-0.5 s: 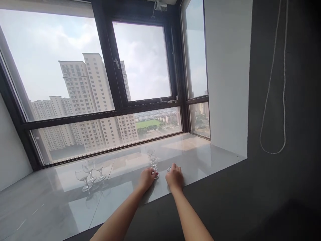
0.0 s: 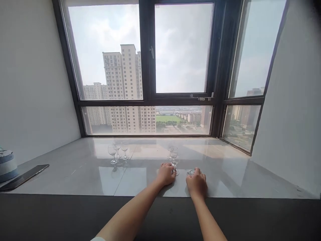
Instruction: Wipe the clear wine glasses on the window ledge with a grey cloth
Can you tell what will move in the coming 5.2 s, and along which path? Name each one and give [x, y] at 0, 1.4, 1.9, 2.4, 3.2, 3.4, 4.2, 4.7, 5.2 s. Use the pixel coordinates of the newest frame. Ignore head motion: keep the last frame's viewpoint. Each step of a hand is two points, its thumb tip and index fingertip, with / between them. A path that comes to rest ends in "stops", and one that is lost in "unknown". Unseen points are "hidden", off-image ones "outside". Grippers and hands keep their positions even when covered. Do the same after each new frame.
clear wine glass: [113, 153] [113, 153] [115, 159] [122, 160] [129, 159] stops
left hand: [176, 172]/[176, 170] [108, 163]/[105, 163] [117, 162]/[115, 162] [124, 169]/[122, 170] [131, 169]/[128, 170] stops

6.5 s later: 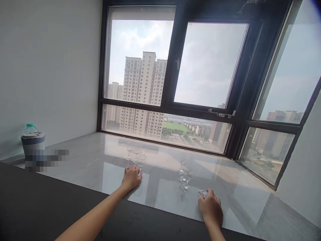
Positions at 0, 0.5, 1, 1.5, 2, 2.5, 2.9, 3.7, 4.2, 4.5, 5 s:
clear wine glass: [141, 162] [142, 162] [141, 162] [141, 162] [141, 162] [141, 162] [142, 162] [142, 162] [147, 173] [157, 179] [156, 178]
left hand: [141, 173]/[139, 173] [141, 173]/[139, 173] [141, 173]/[139, 173] [141, 173]/[139, 173] [141, 173]/[139, 173] [141, 173]/[139, 173] [141, 173]/[139, 174] [140, 174]/[140, 174] [146, 183]/[144, 183] [156, 190]/[154, 191] [158, 190]/[157, 178]
right hand: [205, 195]/[207, 191] [205, 195]/[207, 191] [205, 196]/[206, 191] [205, 195]/[207, 191] [205, 195]/[207, 191] [205, 195]/[207, 191] [205, 195]/[207, 191] [205, 195]/[207, 191] [205, 195]/[207, 191] [205, 195]/[208, 191] [207, 194]/[216, 190]

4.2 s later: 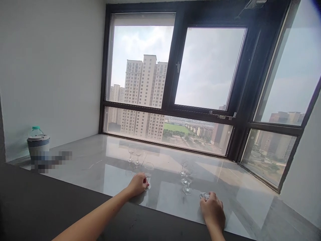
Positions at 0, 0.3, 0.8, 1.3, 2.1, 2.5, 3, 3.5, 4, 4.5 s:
grey cloth: [205, 196] [205, 197] [207, 197] [161, 164] [153, 168] hidden hidden hidden [152, 166] [157, 180]
clear wine glass: [148, 175] [158, 181] [158, 180] [158, 178] [155, 177] hidden hidden hidden [153, 183] [144, 183]
left hand: [147, 185]/[145, 185] [157, 192]/[156, 193] [159, 192]/[158, 181] [159, 191]/[160, 187] [158, 191]/[162, 178] unknown
right hand: [207, 198]/[209, 194] [207, 198]/[209, 194] [209, 196]/[217, 192] [165, 171]/[168, 158] [157, 170]/[157, 155] [149, 169]/[156, 154] [155, 168]/[157, 155] [155, 167]/[155, 157] [158, 159]/[163, 149] [160, 176]/[164, 169]

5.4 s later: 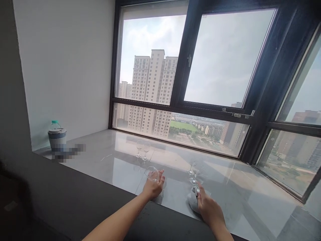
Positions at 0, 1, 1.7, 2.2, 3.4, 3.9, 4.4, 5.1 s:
grey cloth: [194, 199] [216, 204] [218, 202] stops
clear wine glass: [152, 176] [156, 176] [163, 176] [170, 173] [183, 162] stops
clear wine glass: [146, 152] [146, 152] [146, 152] [146, 152] [146, 152] [146, 152] [150, 154] [160, 161]
left hand: [162, 180]/[165, 174] [163, 183]/[165, 178] [163, 185]/[163, 181] [168, 181]/[168, 182] [149, 156]/[146, 158] [146, 155]/[144, 156] [150, 161]/[149, 162] [159, 169]/[158, 169]
right hand: [200, 193]/[198, 184] [225, 199]/[228, 195] [219, 200]/[227, 193] [219, 200]/[227, 194] stops

